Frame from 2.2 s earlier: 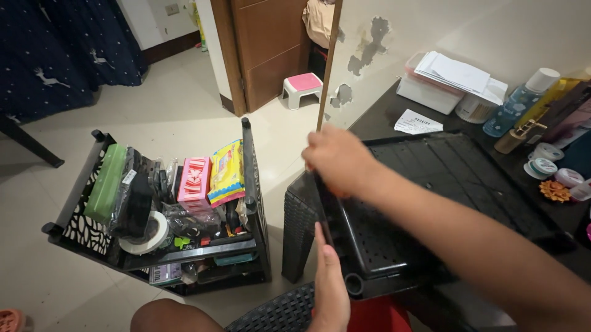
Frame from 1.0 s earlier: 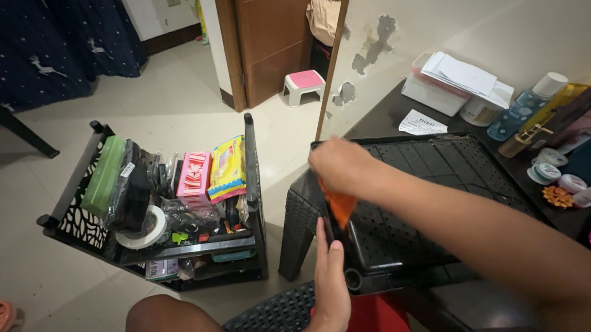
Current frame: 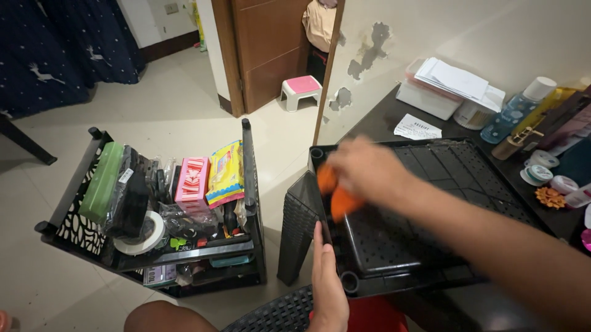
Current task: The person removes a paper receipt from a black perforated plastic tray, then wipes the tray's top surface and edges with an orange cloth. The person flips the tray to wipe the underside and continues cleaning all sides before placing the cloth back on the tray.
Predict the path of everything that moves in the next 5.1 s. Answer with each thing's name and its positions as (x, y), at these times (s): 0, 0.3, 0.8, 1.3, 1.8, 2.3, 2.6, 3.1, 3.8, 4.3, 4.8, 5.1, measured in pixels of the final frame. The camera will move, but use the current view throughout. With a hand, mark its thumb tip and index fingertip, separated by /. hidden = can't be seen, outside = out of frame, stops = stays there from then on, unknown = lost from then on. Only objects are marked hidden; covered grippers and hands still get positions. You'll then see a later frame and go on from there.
orange cloth: (340, 192) (371, 139) (350, 146) (368, 153) (405, 155) (386, 185) stops
black perforated plastic tray: (428, 201) (431, 200) (433, 204) (429, 203) (432, 204) (431, 199) (431, 201) (430, 201) (430, 204) (426, 202) (425, 200) (419, 191)
left hand: (324, 243)/(320, 224) (328, 241)/(307, 222) (358, 168)/(316, 137) (355, 167)/(317, 139) (355, 165)/(319, 139) (355, 164)/(319, 139) (355, 165)/(319, 140) (355, 164)/(319, 139) (356, 165)/(320, 140) (354, 164)/(318, 139) (355, 161)/(319, 136) (350, 156)/(315, 133)
right hand: (346, 177)/(335, 166) (382, 118)/(370, 108) (344, 129)/(339, 124) (358, 144)/(370, 147) (402, 140)/(398, 140) (472, 129)/(427, 127) (465, 137)/(425, 143) (462, 144)/(444, 141) (517, 133)/(519, 136) (558, 148)/(558, 163) (516, 261)/(513, 260) (502, 292)/(521, 303)

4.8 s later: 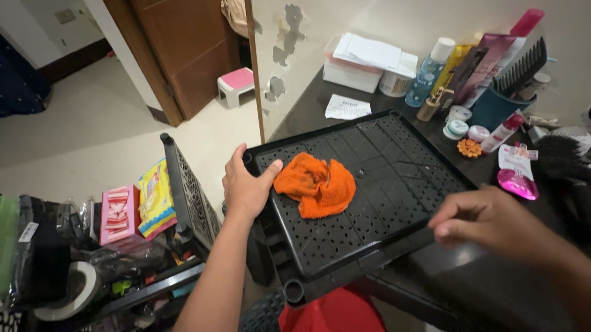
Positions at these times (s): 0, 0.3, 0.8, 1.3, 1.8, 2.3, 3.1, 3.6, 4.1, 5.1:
orange cloth: (316, 185) (316, 185) (316, 185) (316, 185) (316, 185) (316, 185) (305, 159) (320, 144) (361, 119) (332, 137)
left hand: (280, 164)/(241, 146) (275, 160)/(237, 143) (268, 171)/(253, 164) (281, 234)/(285, 228) (210, 230)/(225, 234) outside (277, 177)/(237, 150) (311, 177)/(269, 146) (311, 175)/(269, 145) (311, 173)/(258, 137)
right hand: (436, 225)/(434, 224) (428, 258)/(445, 263) (370, 251)/(373, 237) (275, 241)/(269, 230) (257, 235)/(244, 220) (289, 212)/(275, 205) (310, 154)/(305, 143) (319, 145)/(313, 136) (362, 114)/(354, 108) (316, 132)/(326, 132)

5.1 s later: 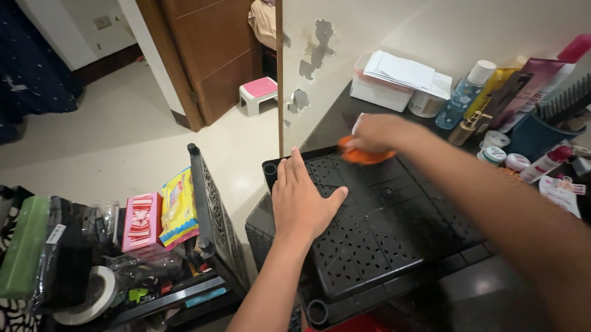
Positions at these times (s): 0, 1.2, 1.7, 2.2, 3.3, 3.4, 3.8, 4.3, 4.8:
orange cloth: (364, 153) (443, 125) (390, 136) (428, 146) (445, 155) (457, 168) (485, 204) (566, 244) (477, 186)
black perforated plastic tray: (388, 201) (390, 205) (388, 206) (390, 208) (390, 211) (393, 217) stops
right hand: (348, 147)/(358, 147) (434, 129)/(434, 124) (394, 147)/(393, 140) (435, 160)/(428, 149) (447, 165)/(454, 159) (458, 176)/(466, 174) (495, 223)/(506, 224) (574, 226)/(575, 230) (473, 198)/(481, 198)

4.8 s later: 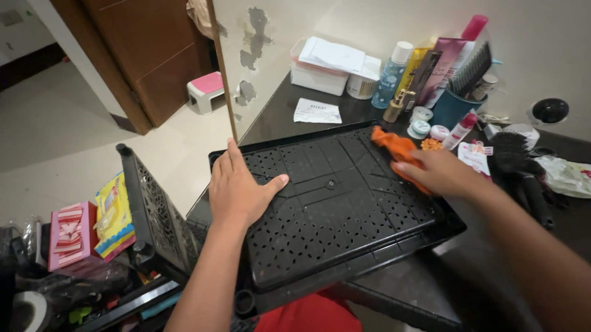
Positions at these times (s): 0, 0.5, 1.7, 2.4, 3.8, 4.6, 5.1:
orange cloth: (403, 155) (467, 209) (384, 177) (361, 153) (328, 153) (319, 165) (281, 230)
black perforated plastic tray: (331, 194) (328, 190) (327, 186) (325, 186) (325, 185) (327, 186) (322, 184)
left hand: (284, 179)/(224, 140) (283, 179)/(225, 140) (282, 175)/(223, 139) (280, 174)/(223, 139) (280, 171)/(226, 138) (269, 158)/(225, 138) (250, 147)/(216, 138)
right hand: (399, 166)/(408, 165) (474, 213)/(464, 205) (395, 192)/(380, 178) (377, 174)/(364, 160) (321, 156)/(311, 146) (312, 161)/(300, 154) (305, 239)/(276, 232)

